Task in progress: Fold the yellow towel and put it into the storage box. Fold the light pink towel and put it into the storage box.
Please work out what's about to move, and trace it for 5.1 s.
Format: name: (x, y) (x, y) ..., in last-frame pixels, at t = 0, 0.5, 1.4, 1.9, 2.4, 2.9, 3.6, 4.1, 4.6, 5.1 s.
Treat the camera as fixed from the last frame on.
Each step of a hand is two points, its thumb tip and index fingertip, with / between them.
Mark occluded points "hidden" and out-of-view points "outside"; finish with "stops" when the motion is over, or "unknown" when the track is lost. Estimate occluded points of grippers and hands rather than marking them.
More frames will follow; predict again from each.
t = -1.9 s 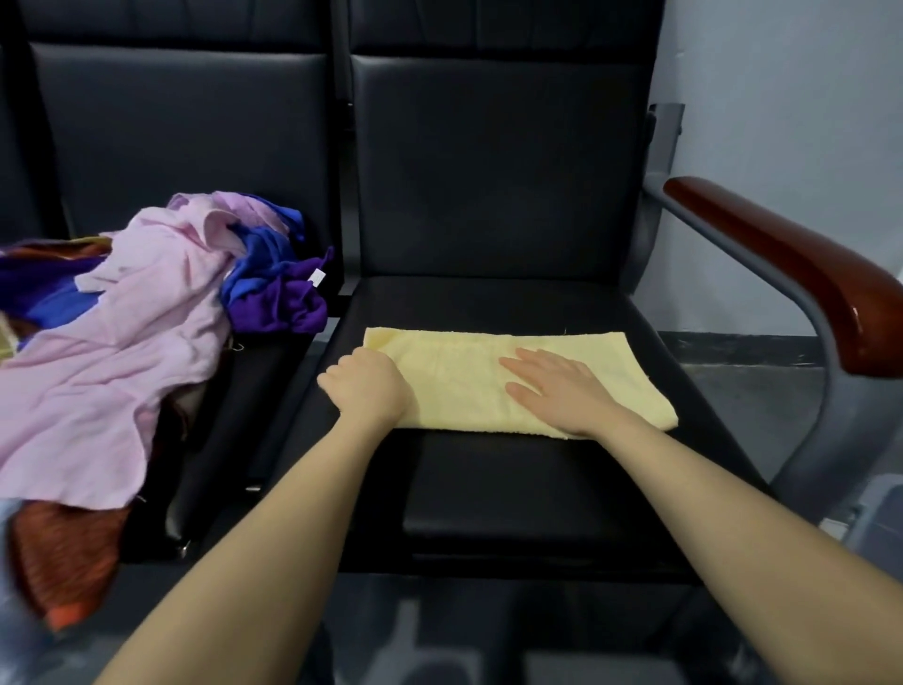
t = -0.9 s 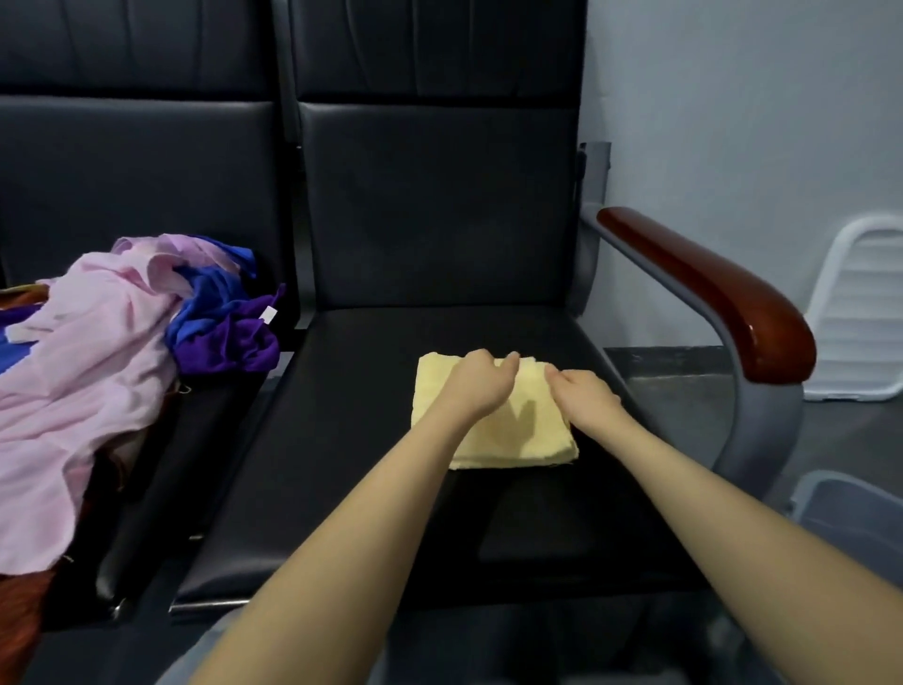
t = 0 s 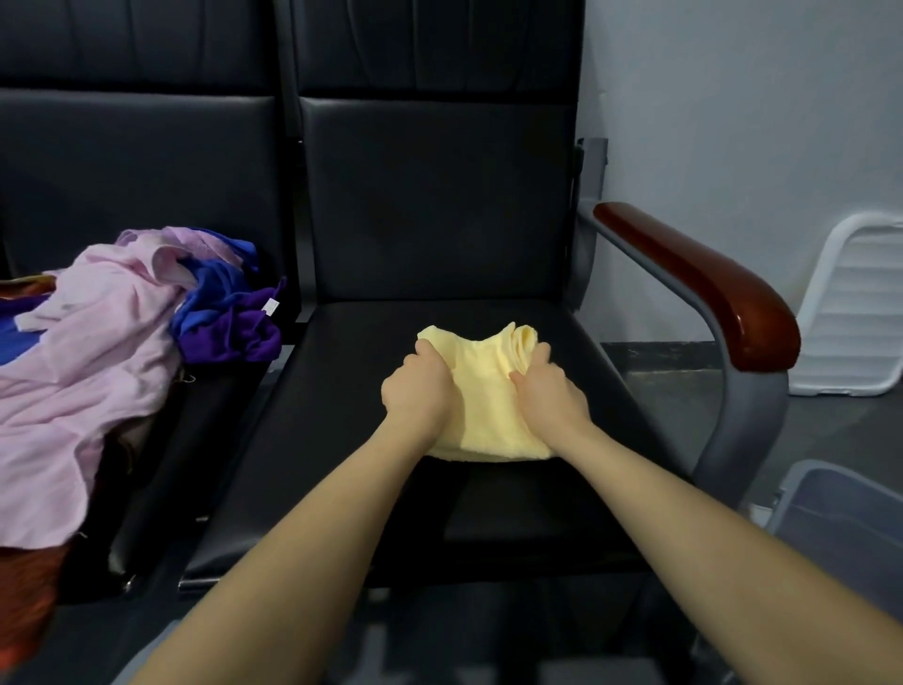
yellow towel: (487, 395) (714, 317) outside (829, 635) (831, 636) (836, 633) (836, 633) hidden hidden hidden
light pink towel: (88, 374) (88, 374) (88, 374) (88, 374) (88, 374) (88, 374) (88, 374) (88, 374) (83, 406) (32, 422)
left hand: (433, 368)/(422, 360) (634, 264)/(624, 258) (869, 545)/(855, 542) (791, 587)/(794, 573) (805, 610)/(802, 593) outside/(896, 519) (649, 222)/(640, 225) (193, 282)/(192, 290) (61, 368)/(40, 343) (93, 318)/(67, 321)
right hand: (514, 365)/(536, 347) (773, 279)/(805, 278) outside outside/(862, 646) (892, 666)/(878, 628) outside (745, 267)/(719, 272) (284, 259)/(270, 265) (145, 342)/(130, 317) (139, 333)/(124, 332)

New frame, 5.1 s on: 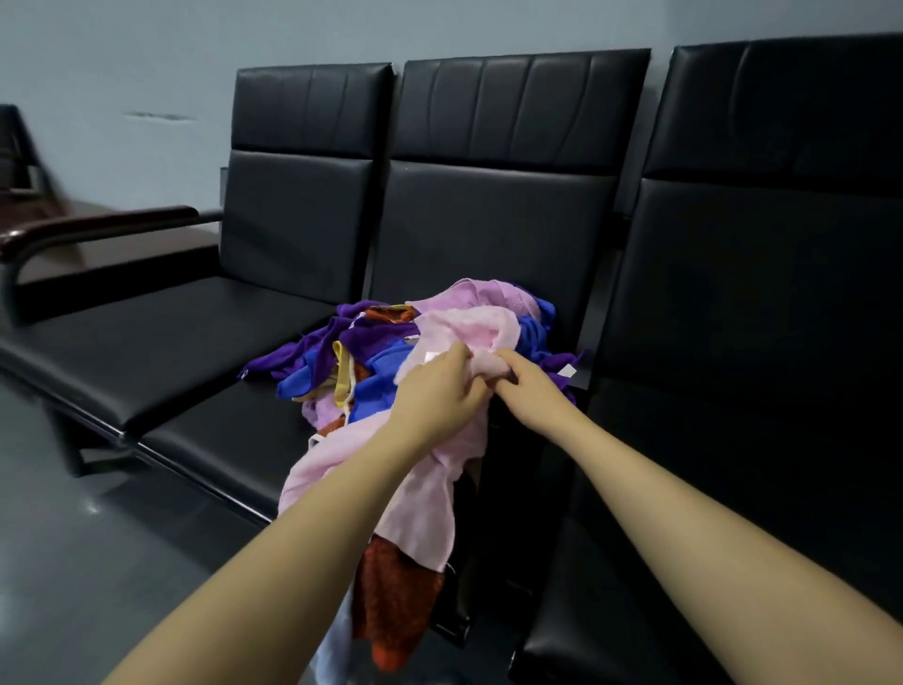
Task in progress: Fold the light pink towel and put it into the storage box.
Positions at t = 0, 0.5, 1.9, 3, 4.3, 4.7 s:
light pink towel: (430, 445) (553, 405) (874, 603) outside outside outside
left hand: (483, 367)/(463, 364) (563, 270)/(536, 267) (760, 466)/(774, 465) (872, 241)/outside (840, 212)/(864, 223) (812, 204)/(850, 203)
right hand: (495, 382)/(485, 378) (626, 264)/(616, 265) (874, 635)/(850, 596) outside outside outside

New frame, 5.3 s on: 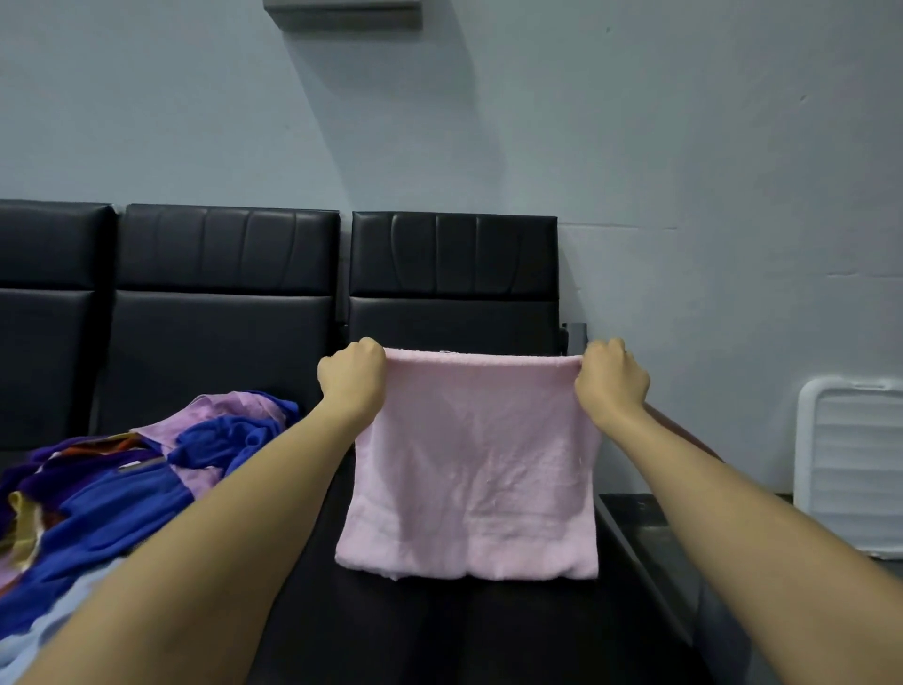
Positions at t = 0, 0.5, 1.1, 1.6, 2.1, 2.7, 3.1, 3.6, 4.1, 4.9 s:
light pink towel: (473, 466) (468, 468) (474, 404) (471, 499) (460, 528) (468, 525) (471, 526) (467, 547) (514, 553) (512, 553)
left hand: (353, 373)/(361, 363) (369, 373)/(387, 375) (374, 364)/(386, 352) (361, 435)/(370, 450) (370, 477)/(365, 498) (396, 474)/(366, 480) (372, 519)/(351, 514) (390, 482)/(386, 499) (540, 487)/(526, 524) (457, 533)/(438, 519)
right hand: (600, 369)/(597, 361) (588, 379)/(578, 388) (586, 366)/(570, 353) (585, 433)/(571, 439) (543, 484)/(534, 486) (537, 482)/(547, 466) (469, 519)/(464, 498) (440, 542)/(438, 518) (558, 493)/(554, 512) (543, 514)/(580, 514)

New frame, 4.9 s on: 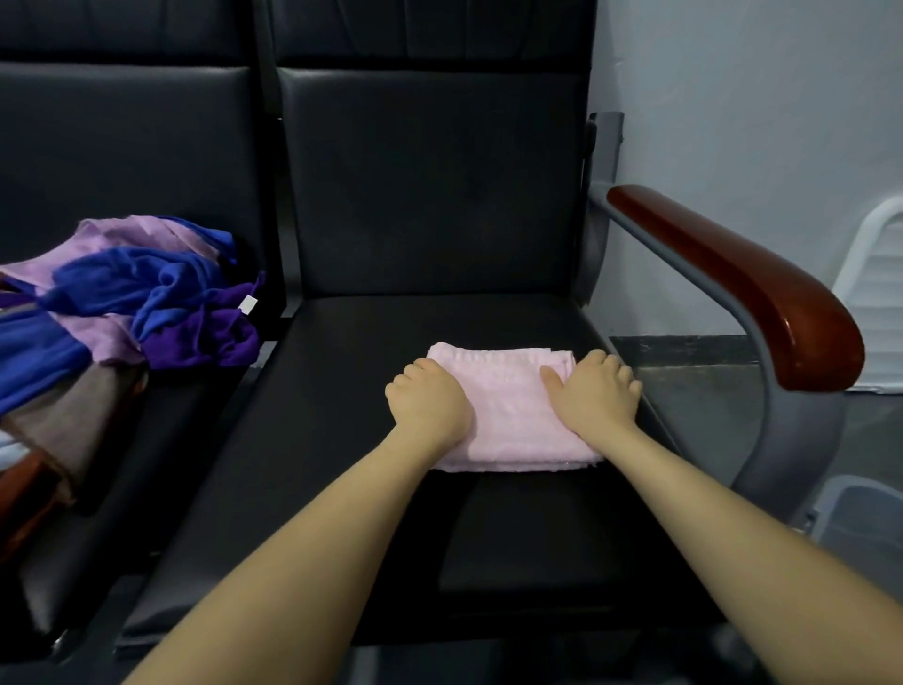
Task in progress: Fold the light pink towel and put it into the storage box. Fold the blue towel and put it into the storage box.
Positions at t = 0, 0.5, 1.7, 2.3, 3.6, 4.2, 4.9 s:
light pink towel: (508, 410) (503, 410) outside outside outside outside hidden
left hand: (439, 386)/(417, 371) (445, 374)/(430, 343) outside outside outside outside (292, 293)/(292, 298)
right hand: (549, 363)/(595, 362) (528, 370)/(548, 359) outside outside outside outside (371, 277)/(369, 290)

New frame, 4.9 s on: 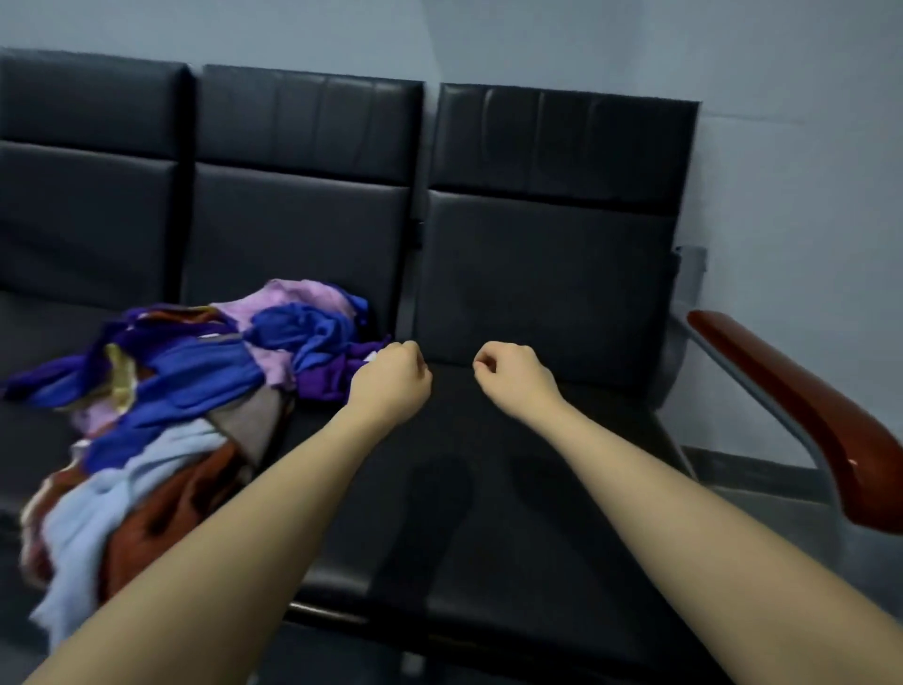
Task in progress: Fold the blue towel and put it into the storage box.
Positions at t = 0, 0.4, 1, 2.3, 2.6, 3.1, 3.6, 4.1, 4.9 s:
blue towel: (181, 388) (181, 388) (160, 383) (305, 403) (423, 391) (544, 405) (546, 400) (579, 328) (542, 468)
left hand: (425, 361)/(420, 364) (259, 385)/(250, 384) (205, 387)/(207, 382) (288, 298)/(292, 284) (412, 296)/(413, 297) (436, 304)/(455, 300) (435, 307)/(440, 315) (472, 214)/(478, 214) (429, 371)/(422, 366)
right hand: (482, 358)/(476, 367) (304, 383)/(299, 381) (235, 404)/(236, 368) (328, 296)/(313, 302) (443, 292)/(431, 304) (613, 348)/(603, 351) (660, 331)/(664, 340) (713, 256)/(693, 244) (654, 391)/(643, 385)

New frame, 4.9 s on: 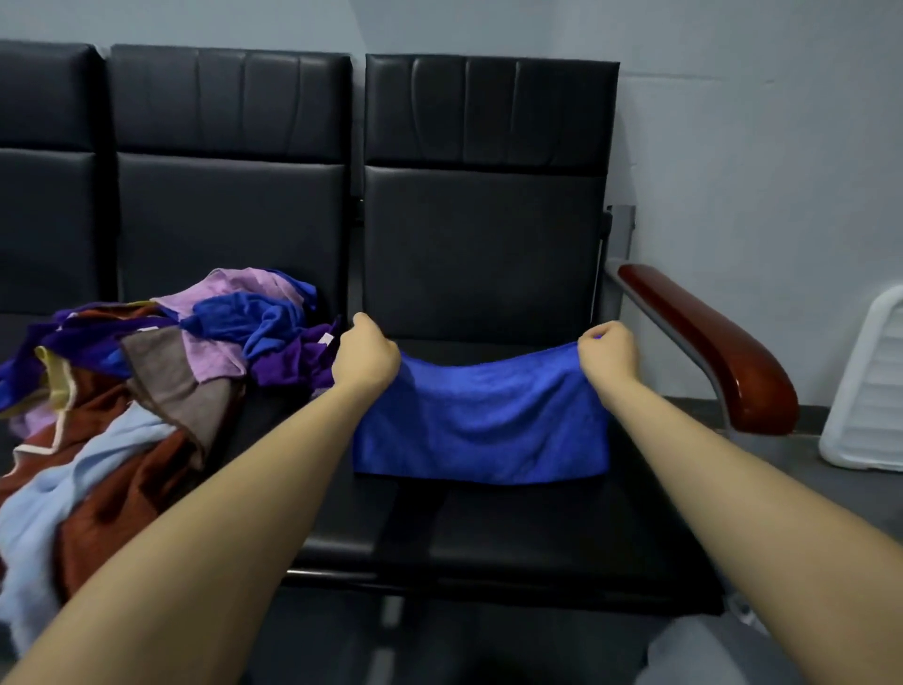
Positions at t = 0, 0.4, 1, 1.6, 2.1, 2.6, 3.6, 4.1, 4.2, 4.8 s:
blue towel: (483, 421) (480, 451) (478, 449) (472, 445) (458, 445) (507, 448) (494, 442) (509, 420) (527, 412) outside
left hand: (378, 343)/(372, 339) (384, 392)/(383, 392) (407, 393)/(375, 379) (384, 425)/(369, 417) (418, 374)/(411, 379) (526, 393)/(525, 398) (454, 421)/(432, 419) (462, 387)/(455, 375) (483, 372)/(475, 360) (861, 401)/(838, 377)
right hand: (589, 344)/(580, 340) (573, 405)/(562, 407) (539, 391)/(544, 372) (474, 442)/(474, 412) (455, 409)/(455, 401) (554, 407)/(558, 429) (506, 414)/(558, 412) (527, 379)/(549, 378) (548, 371)/(574, 373) outside

